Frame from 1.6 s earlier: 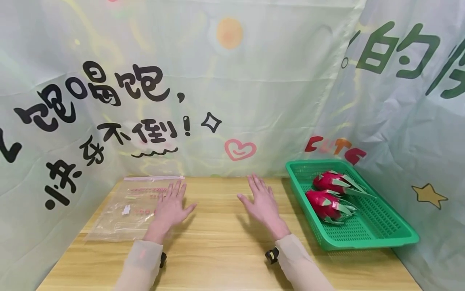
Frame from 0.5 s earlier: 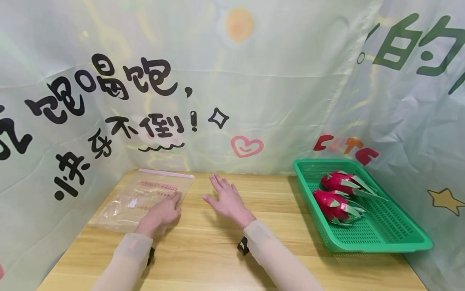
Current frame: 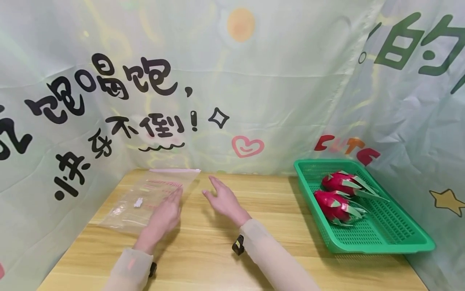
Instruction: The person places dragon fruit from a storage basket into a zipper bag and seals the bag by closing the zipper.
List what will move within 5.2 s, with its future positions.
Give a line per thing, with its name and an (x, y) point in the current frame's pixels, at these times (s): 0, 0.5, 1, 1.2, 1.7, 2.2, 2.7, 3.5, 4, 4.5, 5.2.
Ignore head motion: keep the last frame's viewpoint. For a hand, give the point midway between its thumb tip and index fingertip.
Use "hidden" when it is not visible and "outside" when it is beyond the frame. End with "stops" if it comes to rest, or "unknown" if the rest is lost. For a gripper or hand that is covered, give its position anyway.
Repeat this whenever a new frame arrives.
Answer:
clear plastic zipper bag: (152, 199) (164, 203) (177, 204) (185, 204) (210, 192) (214, 196) (213, 198) (227, 210) (230, 211) (232, 212) (235, 203)
left hand: (183, 198) (195, 201) (212, 207) (218, 201) (216, 165) (220, 158) (223, 163) (249, 184) (258, 193) (258, 193) (242, 189)
right hand: (209, 183) (210, 180) (220, 181) (227, 179) (248, 178) (252, 191) (253, 192) (264, 180) (264, 182) stops

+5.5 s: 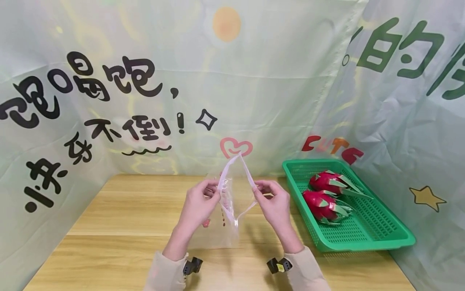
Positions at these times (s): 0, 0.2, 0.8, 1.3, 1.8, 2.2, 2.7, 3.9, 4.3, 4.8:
left hand: (223, 189) (215, 188) (199, 185) (206, 186) (216, 187) stops
right hand: (259, 186) (264, 186) (270, 185) (266, 186) (259, 188) (260, 186) (274, 181) (329, 194) (328, 199) (326, 200)

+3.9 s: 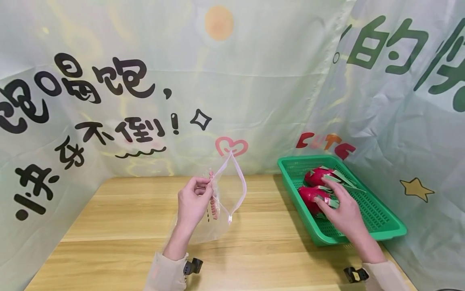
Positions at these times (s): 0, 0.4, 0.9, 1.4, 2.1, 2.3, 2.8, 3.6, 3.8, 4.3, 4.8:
red dragon fruit: (318, 200) (318, 200) (318, 200) (318, 200) (317, 200) (318, 200) (318, 199) (319, 197) (320, 194) (321, 188) (322, 182)
right hand: (324, 190) (322, 194) (321, 195) (319, 197) (319, 202) (319, 203) (321, 202) (324, 196) (325, 194) (328, 190) (329, 181)

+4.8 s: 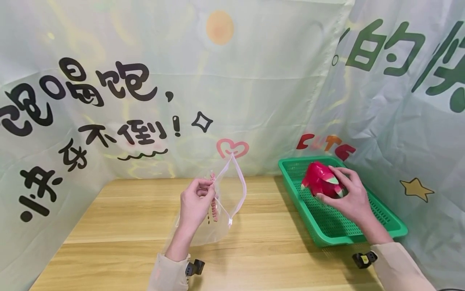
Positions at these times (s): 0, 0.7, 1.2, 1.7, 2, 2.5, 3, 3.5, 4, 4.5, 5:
clear plastic zipper bag: (216, 204) (216, 204) (216, 206) (215, 206) (213, 207) (203, 208) (199, 205) stops
red dragon fruit: (322, 182) (303, 176) (284, 173) (262, 178) (252, 182) (245, 189) (242, 195) stops
left hand: (217, 186) (218, 187) (220, 188) (220, 188) (221, 189) (222, 188) (222, 186) (221, 185) (222, 185) (228, 188) (236, 192)
right hand: (330, 182) (310, 176) (290, 173) (267, 175) (256, 178) (248, 185) (245, 193) (243, 197) (240, 197) (239, 195) (243, 193)

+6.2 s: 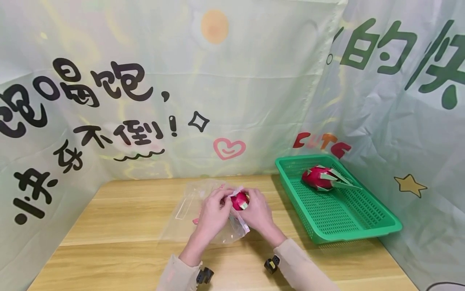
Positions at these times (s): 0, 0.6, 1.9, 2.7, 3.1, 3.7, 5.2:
clear plastic zipper bag: (204, 213) (203, 214) (203, 215) (201, 203) (202, 203) (199, 208) (223, 197)
red dragon fruit: (237, 200) (234, 206) (236, 205) (224, 195) (228, 202) (223, 210) (220, 202)
left hand: (235, 196) (233, 193) (232, 199) (243, 198) (238, 195) (229, 189) (205, 181)
right hand: (239, 201) (240, 205) (245, 205) (239, 201) (236, 201) (248, 194) (246, 167)

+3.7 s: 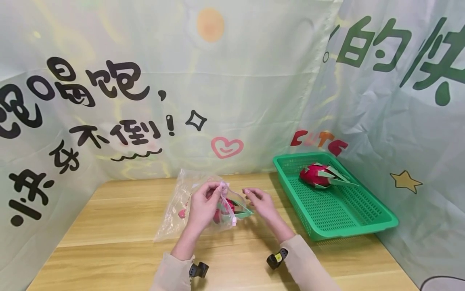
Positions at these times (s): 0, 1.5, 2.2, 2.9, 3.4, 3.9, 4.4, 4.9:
clear plastic zipper bag: (198, 207) (221, 196) (222, 198) (225, 198) stops
left hand: (227, 187) (203, 180) (202, 182) (205, 180) (206, 180) (207, 180) stops
right hand: (246, 193) (244, 166) (250, 172) (272, 169) (303, 157) (314, 152) (317, 160) (321, 173)

